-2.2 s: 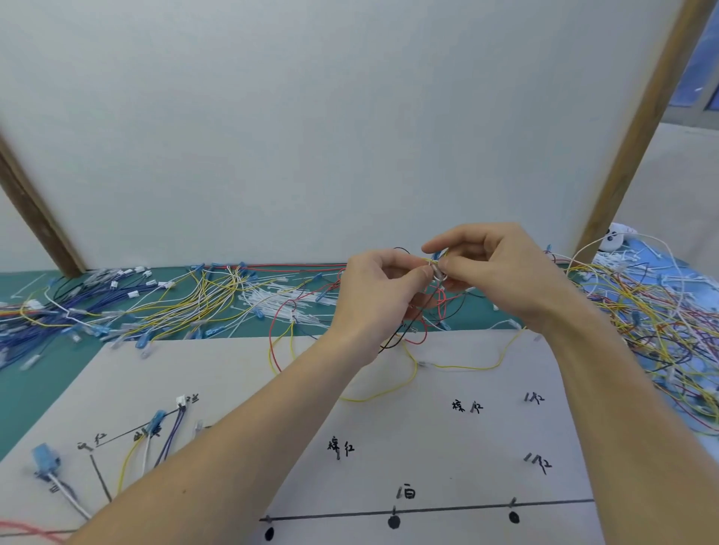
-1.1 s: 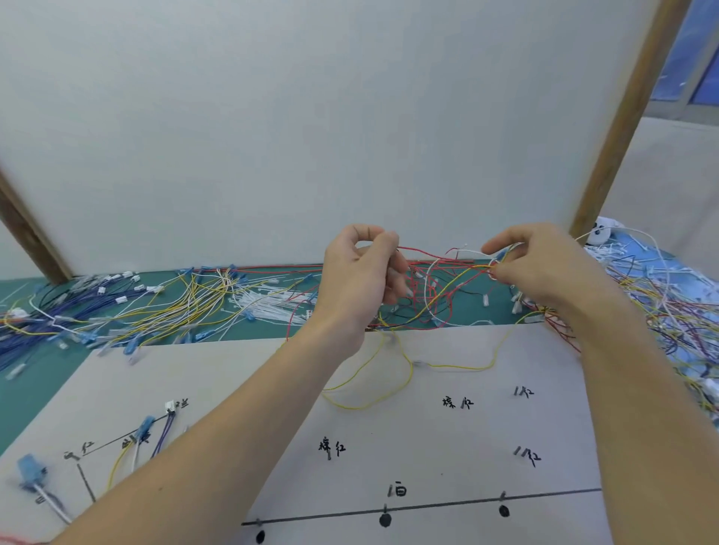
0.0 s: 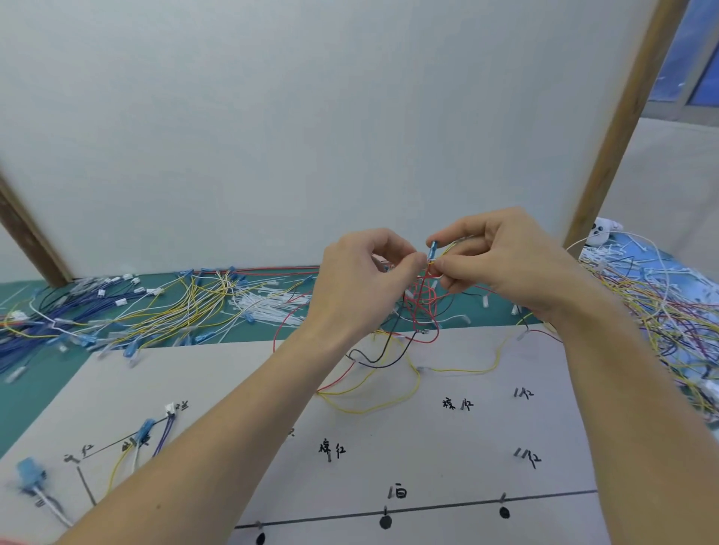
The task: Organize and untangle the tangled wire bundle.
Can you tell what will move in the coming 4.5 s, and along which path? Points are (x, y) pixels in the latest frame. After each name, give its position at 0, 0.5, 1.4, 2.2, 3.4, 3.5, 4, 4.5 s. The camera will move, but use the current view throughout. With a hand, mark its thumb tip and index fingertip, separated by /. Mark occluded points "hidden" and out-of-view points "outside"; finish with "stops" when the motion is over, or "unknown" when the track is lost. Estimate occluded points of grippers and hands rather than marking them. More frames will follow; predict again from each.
left hand: (420, 258)/(417, 264) (419, 264)/(418, 266) (394, 254)/(395, 246) (399, 253)/(398, 247) (395, 252)/(400, 252) (397, 257)/(404, 256) (384, 263)/(388, 261) (389, 256)/(384, 249)
right hand: (440, 265)/(431, 247) (428, 266)/(418, 256) (420, 259)/(412, 260) (408, 253)/(414, 268) (435, 205)/(432, 265) (422, 236)/(429, 269) (439, 251)/(441, 281) (442, 255)/(442, 278)

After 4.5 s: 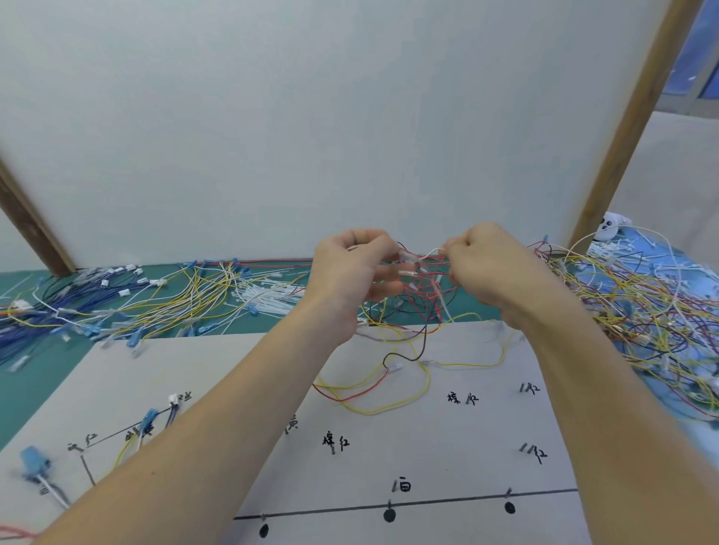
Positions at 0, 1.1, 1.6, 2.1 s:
left hand: (395, 248)/(390, 240) (400, 242)/(403, 257) (395, 252)/(393, 267) unknown
right hand: (448, 247)/(448, 271) (426, 238)/(424, 264) (445, 197)/(439, 219) unknown

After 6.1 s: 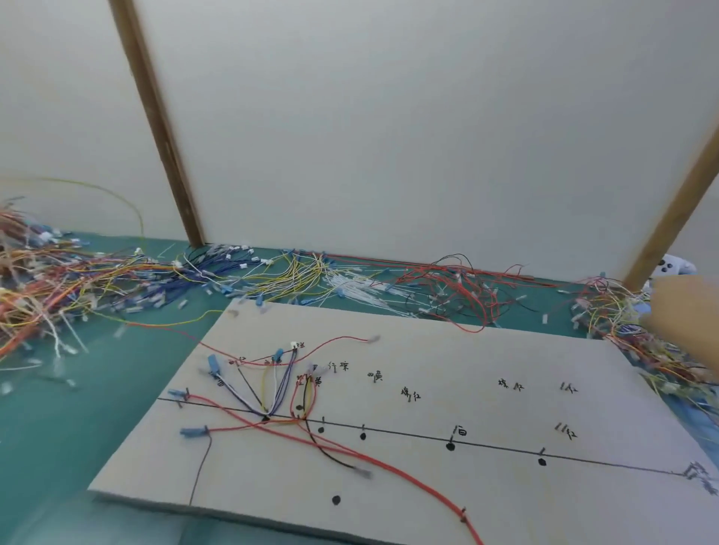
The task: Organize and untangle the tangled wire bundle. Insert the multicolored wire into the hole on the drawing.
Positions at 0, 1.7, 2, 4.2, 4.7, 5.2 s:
multicolored wire bundle with white connector: hidden hidden hidden (302, 413) (265, 434) (267, 438)

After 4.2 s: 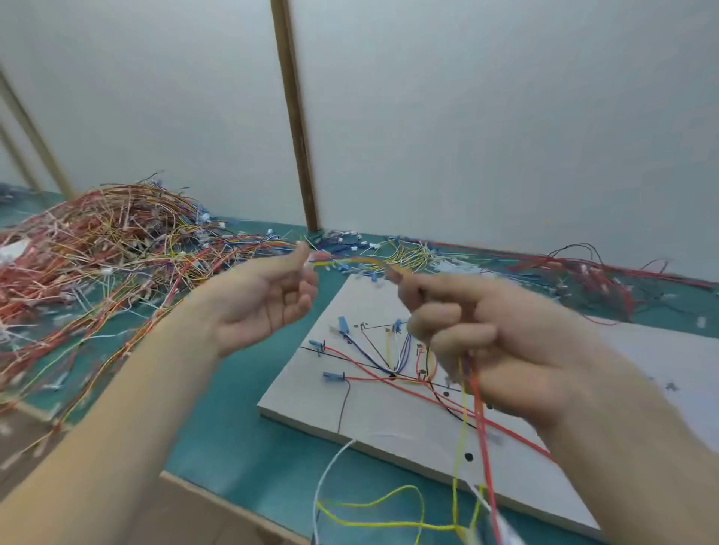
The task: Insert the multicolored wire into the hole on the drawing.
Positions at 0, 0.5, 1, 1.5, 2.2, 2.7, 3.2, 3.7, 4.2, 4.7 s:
multicolored wire bundle with white connector: (455, 360) (398, 386) (400, 390) (408, 412) (421, 414) (429, 409) (428, 427) stops
left hand: (308, 248)/(322, 259) (307, 344)/(311, 348) (315, 341)/(316, 344) (312, 342)/(320, 344) (318, 342)/(323, 341) (449, 388)/(457, 385) (490, 395)/(502, 395) (492, 398)/(506, 402) (490, 397)/(497, 395) (492, 398)/(491, 397)
right hand: (391, 288)/(378, 280) (408, 365)/(393, 383) (409, 385)/(406, 405) unknown

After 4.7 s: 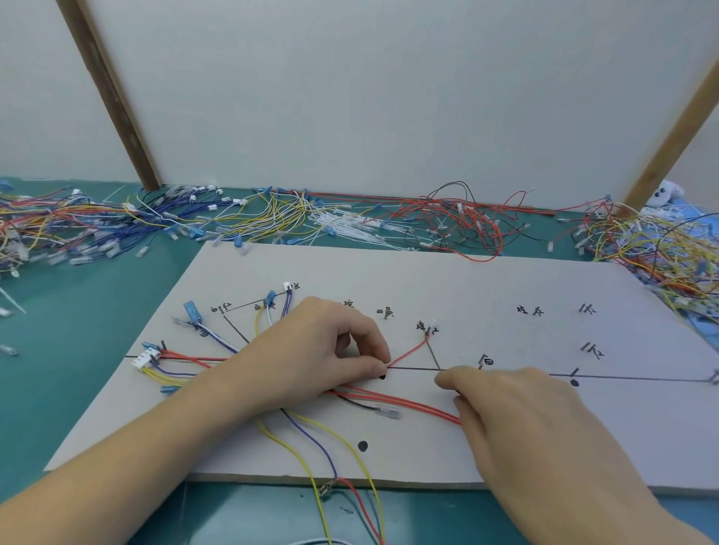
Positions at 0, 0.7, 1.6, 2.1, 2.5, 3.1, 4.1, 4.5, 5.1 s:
multicolored wire bundle with white connector: (309, 427) (308, 428) (310, 421) (310, 418) (302, 413) (301, 416) (298, 416) (306, 430) (314, 438)
left hand: (383, 367)/(382, 366) (372, 361)/(386, 361) (372, 340)/(380, 313) (378, 331)/(354, 288) (324, 285)/(321, 264) (315, 301)/(331, 282) (325, 298)/(339, 295) (365, 341)/(389, 338) (390, 372)/(393, 369)
right hand: (452, 381)/(435, 382) (382, 402)/(384, 400) (366, 320)/(377, 317) (369, 286)/(355, 279) (344, 296)/(345, 298) (344, 305)/(327, 303) (376, 361)/(378, 363) (472, 499)/(426, 462) (635, 415)/(598, 412)

